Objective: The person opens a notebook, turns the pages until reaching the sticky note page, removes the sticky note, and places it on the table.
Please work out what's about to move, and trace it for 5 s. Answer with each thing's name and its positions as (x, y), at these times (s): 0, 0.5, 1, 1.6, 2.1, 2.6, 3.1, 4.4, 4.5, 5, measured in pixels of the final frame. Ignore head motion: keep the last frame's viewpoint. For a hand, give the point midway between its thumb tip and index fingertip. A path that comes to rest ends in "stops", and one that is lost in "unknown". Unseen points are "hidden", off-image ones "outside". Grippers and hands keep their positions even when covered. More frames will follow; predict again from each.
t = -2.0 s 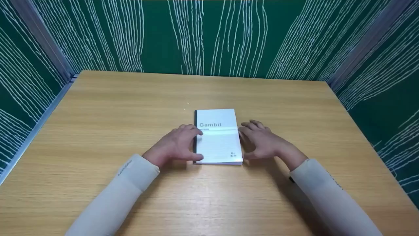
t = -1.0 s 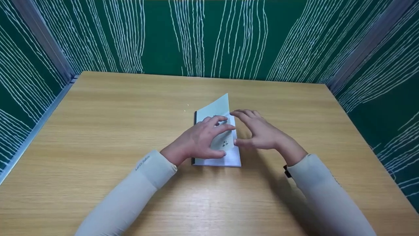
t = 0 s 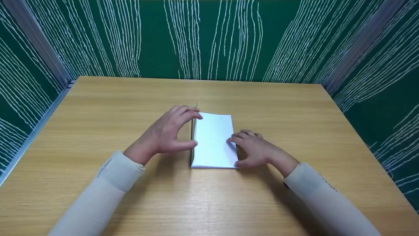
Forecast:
white notebook: (211, 140) (197, 138) (192, 138) stops
left hand: (208, 130) (175, 132) (165, 142) (176, 146) (193, 146) (209, 149) (209, 147) (178, 139) (174, 139) (171, 146)
right hand: (239, 152) (238, 153) (238, 153) (236, 151) (234, 150) (229, 148) (227, 148) (235, 152) stops

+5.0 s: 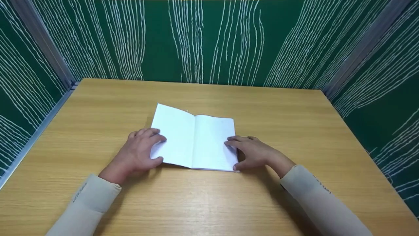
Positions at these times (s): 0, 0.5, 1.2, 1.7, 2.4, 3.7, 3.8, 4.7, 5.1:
left hand: (172, 148) (175, 151) (192, 151) (205, 151) (216, 150) (205, 147) (204, 144) (192, 147) (186, 152)
right hand: (237, 154) (238, 154) (235, 153) (231, 149) (226, 148) (235, 153) stops

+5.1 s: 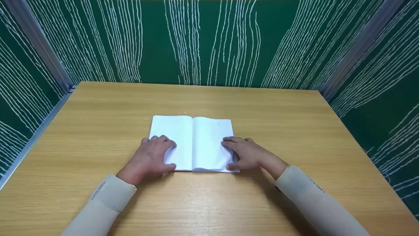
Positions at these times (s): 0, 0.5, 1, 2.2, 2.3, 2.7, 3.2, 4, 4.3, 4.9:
left hand: (184, 154) (193, 150) (208, 151) (192, 150) (192, 149) (190, 144) (182, 143) (171, 152) (175, 155) (198, 156)
right hand: (232, 153) (227, 150) (219, 154) (234, 154) stops

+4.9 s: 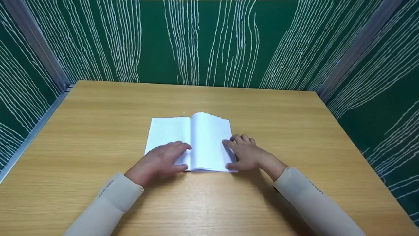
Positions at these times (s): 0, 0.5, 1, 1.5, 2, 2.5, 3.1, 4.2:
left hand: (197, 156) (203, 154) (208, 153) (202, 154) (197, 145) (191, 141) (181, 154) (184, 155)
right hand: (232, 152) (227, 152) (222, 153) (230, 154) (232, 155) (232, 155) (232, 154) (226, 150)

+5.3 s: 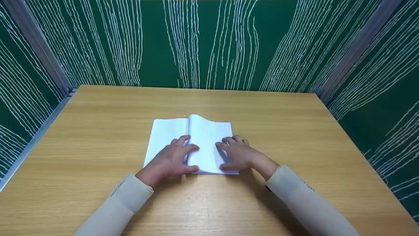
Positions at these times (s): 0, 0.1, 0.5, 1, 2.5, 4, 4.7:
left hand: (208, 157) (207, 157) (205, 154) (206, 150) (181, 161) (210, 155) (204, 155)
right hand: (225, 154) (228, 155) (233, 156) (233, 156) (234, 157) (231, 153) (233, 156)

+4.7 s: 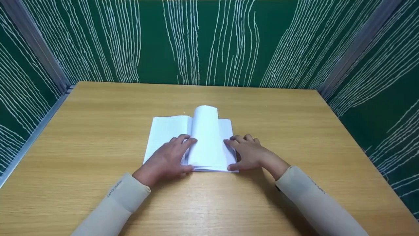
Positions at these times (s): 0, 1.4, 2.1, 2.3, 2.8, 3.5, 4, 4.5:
left hand: (204, 153) (200, 152) (197, 143) (196, 141) (191, 142) (190, 148) (208, 156) (212, 153)

